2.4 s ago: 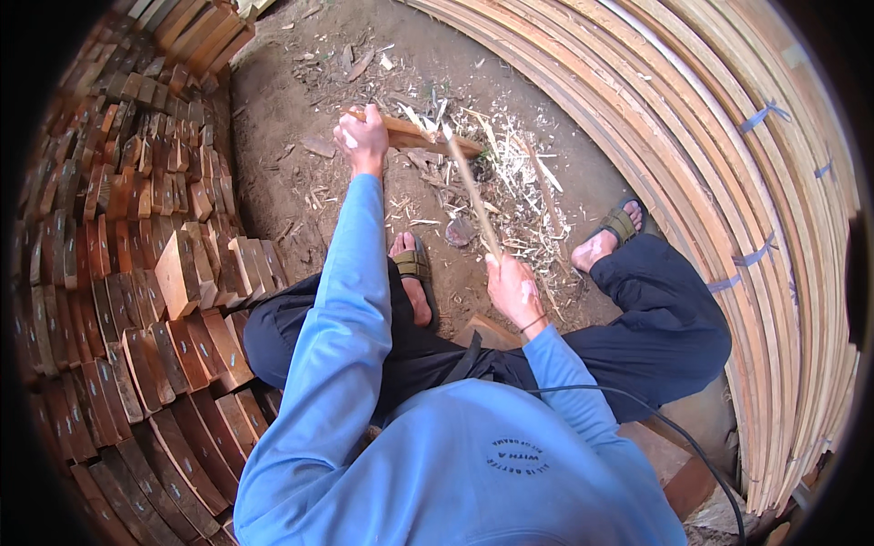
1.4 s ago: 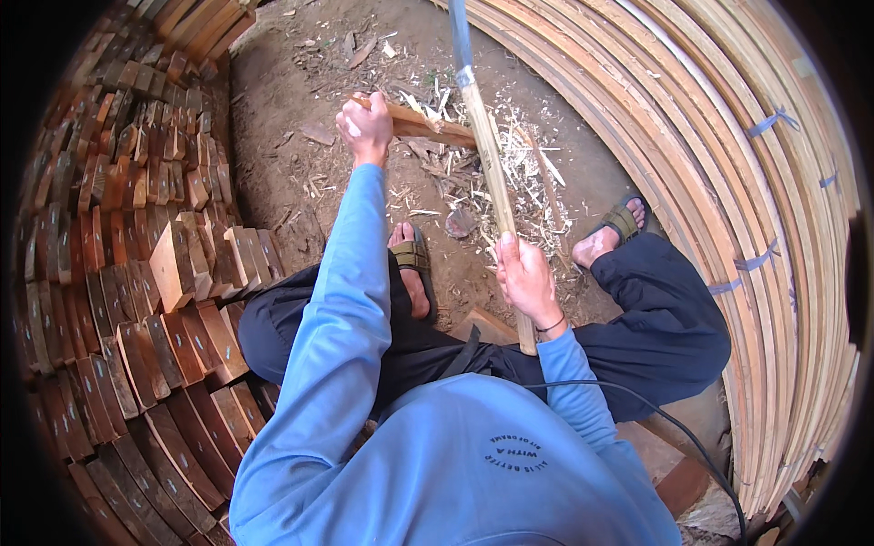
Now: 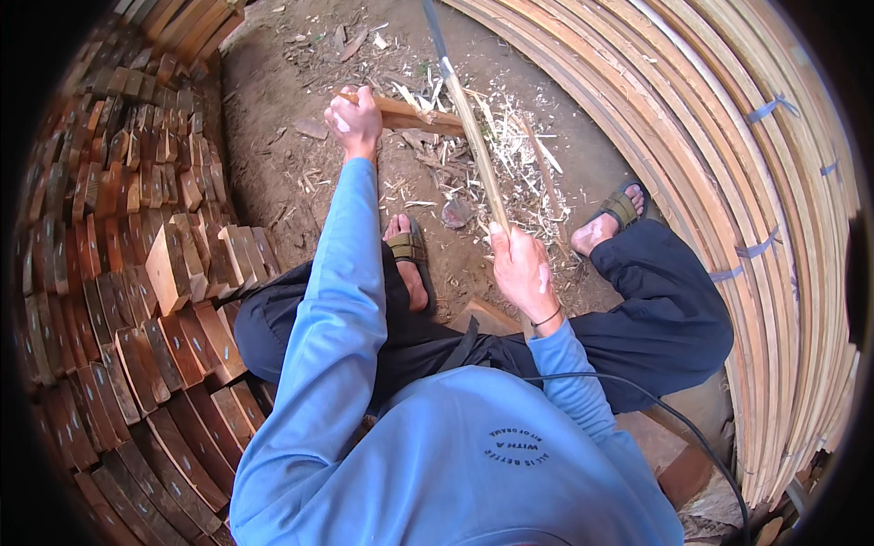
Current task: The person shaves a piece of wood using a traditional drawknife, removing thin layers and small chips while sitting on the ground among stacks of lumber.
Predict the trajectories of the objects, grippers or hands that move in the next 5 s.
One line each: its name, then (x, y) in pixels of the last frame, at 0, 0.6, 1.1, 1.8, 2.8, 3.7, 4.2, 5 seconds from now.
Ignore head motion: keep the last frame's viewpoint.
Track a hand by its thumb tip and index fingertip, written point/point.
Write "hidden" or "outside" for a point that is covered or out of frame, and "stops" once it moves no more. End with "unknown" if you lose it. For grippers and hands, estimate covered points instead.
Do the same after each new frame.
long wooden-handled knife: (472, 136) (460, 169) (474, 168) (452, 170) (454, 170) (463, 138) (449, 168) (453, 170)
left hand: (363, 89)/(361, 101) (365, 84)/(364, 96) (389, 85)/(383, 91) (361, 87)/(359, 100) (364, 87)/(360, 100) (357, 95)/(357, 108) stops
right hand: (492, 228)/(500, 250) (484, 235)/(496, 249) (495, 245)/(497, 273) (472, 237)/(484, 251) (472, 249)/(472, 273) (480, 226)/(487, 244) (472, 240)/(484, 253) (482, 235)/(490, 253)

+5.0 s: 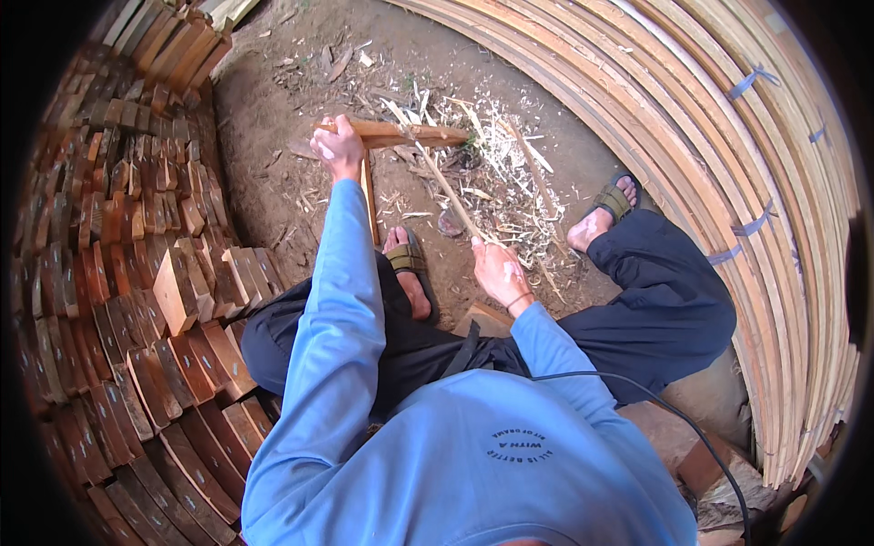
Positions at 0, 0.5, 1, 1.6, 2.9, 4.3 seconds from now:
long wooden-handled knife: (441, 179) (440, 181) (439, 177) (441, 176) (435, 172) (440, 155)

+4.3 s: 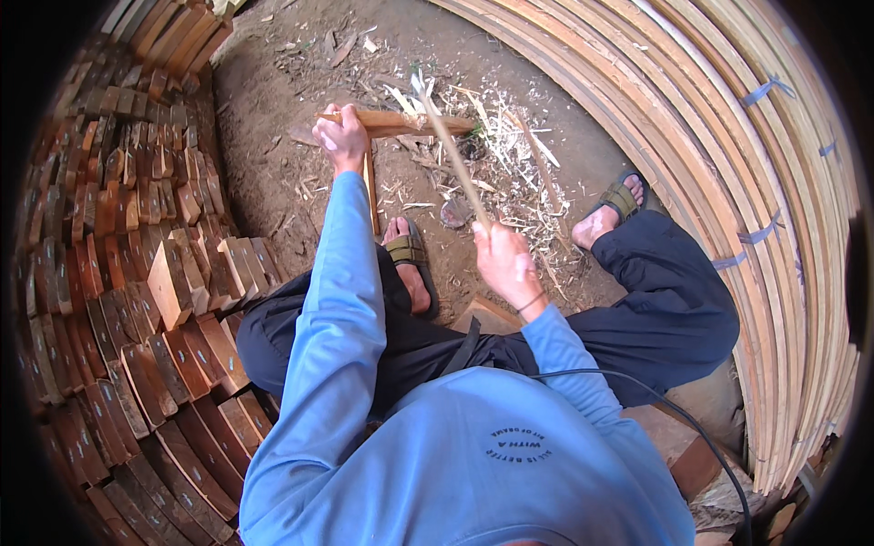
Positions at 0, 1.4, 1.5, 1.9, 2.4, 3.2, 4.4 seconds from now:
long wooden-handled knife: (449, 146) (448, 140) (444, 170) (456, 168) (492, 116) (450, 153) (437, 169)

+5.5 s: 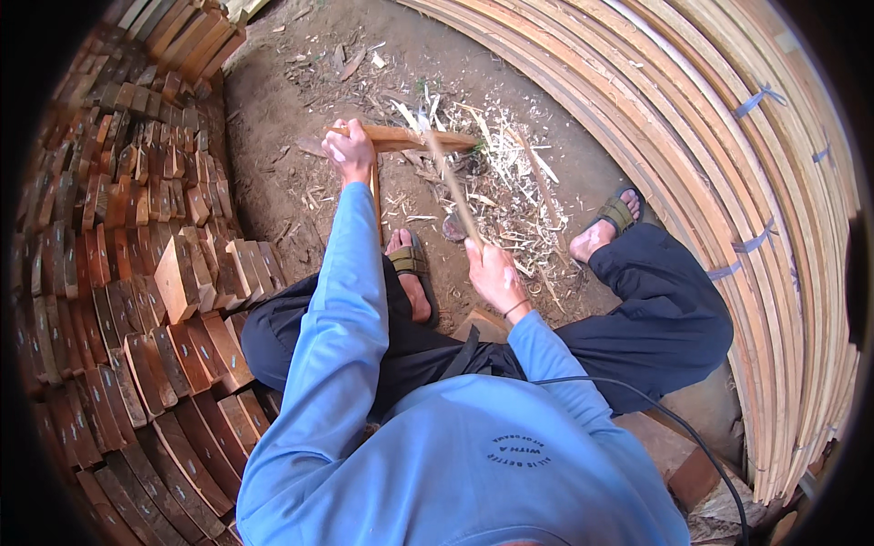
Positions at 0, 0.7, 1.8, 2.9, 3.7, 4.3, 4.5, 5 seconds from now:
long wooden-handled knife: (447, 175) (455, 158) (450, 162) (455, 146) (471, 124) (462, 151) (449, 176) (444, 190)
right hand: (472, 238)/(481, 259) (481, 237)/(487, 255) (476, 240)/(483, 258) (478, 232)/(482, 250) (482, 214)/(485, 241) (480, 228)/(488, 251) (473, 235)/(482, 257) (476, 246)/(486, 263)

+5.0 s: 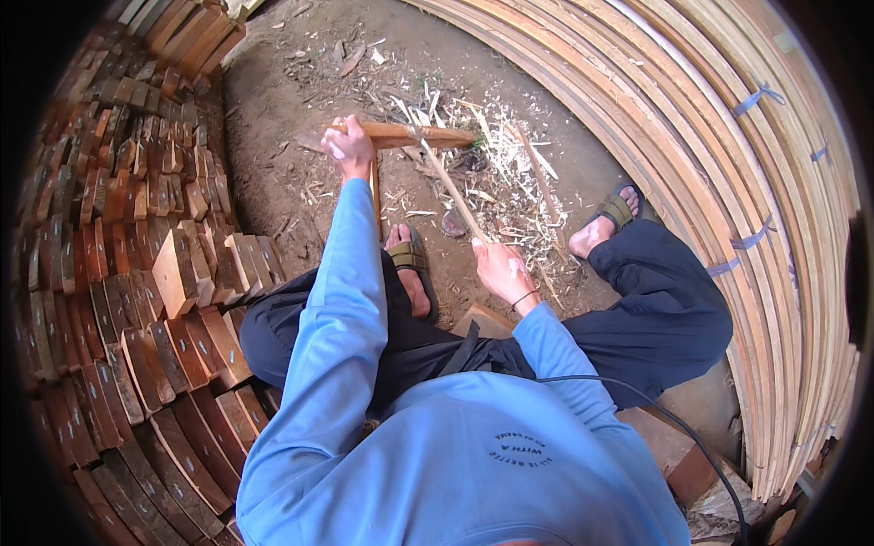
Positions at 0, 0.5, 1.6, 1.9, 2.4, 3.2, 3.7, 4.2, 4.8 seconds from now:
long wooden-handled knife: (445, 180) (447, 137) (440, 147) (437, 167) (437, 138) (572, 136) (659, 165) (625, 139) (614, 142)
tapered brown piece of wood: (402, 135) (397, 135) (398, 134) (400, 133) (402, 131) (406, 132) (415, 93) (452, 68) (478, 67)
left hand: (349, 114)/(352, 125) (347, 119)/(350, 131) (347, 118)/(350, 130) (343, 112)/(346, 123) (348, 114)/(351, 124) (356, 114)/(355, 127) (365, 39)/(353, 49) outside outside
right hand: (477, 237)/(487, 255) (477, 216)/(487, 237) (470, 227)/(483, 250) (471, 230)/(484, 252) (465, 225)/(474, 246) (548, 209)/(547, 240) (649, 246)/(642, 266) (623, 223)/(616, 239) (612, 224)/(607, 242)

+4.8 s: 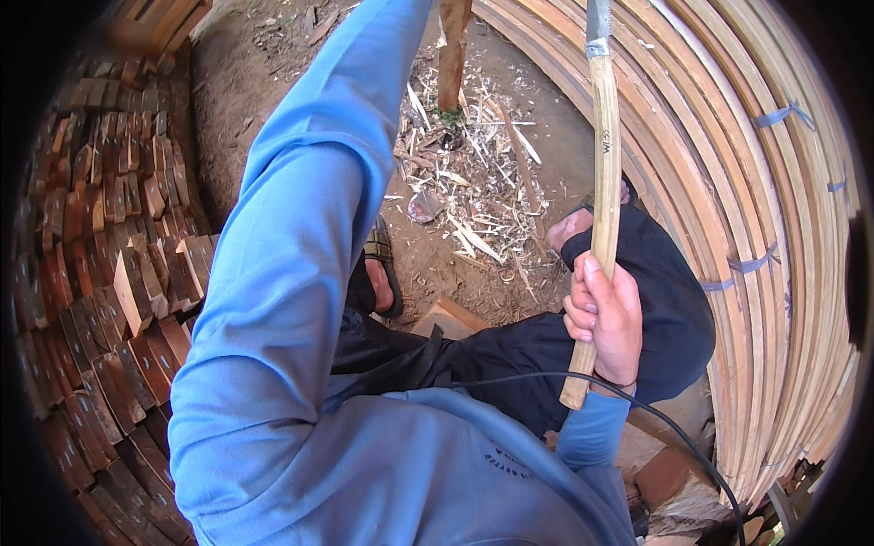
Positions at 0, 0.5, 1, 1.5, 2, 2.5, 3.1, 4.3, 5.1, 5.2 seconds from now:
long wooden-handled knife: (608, 153) (616, 158) (609, 167) (608, 172) (605, 173) (598, 169) (598, 166) (605, 170) stops
tapered brown piece of wood: (452, 41) (393, 52) (365, 104) (362, 112) (372, 106) (372, 101) (427, 39) (414, 52) (433, 50) (433, 50)
left hand: outside (368, 2)/(356, 9) (298, 104)/(289, 83) (293, 136)/(283, 96) (303, 126)/(299, 79) (316, 112)/(311, 71) outside outside outside outside
right hand: (592, 257)/(582, 277) (595, 270)/(584, 286) (589, 273)/(581, 295) (587, 274)/(580, 292) (586, 276)/(585, 298) (581, 276)/(579, 295) stops

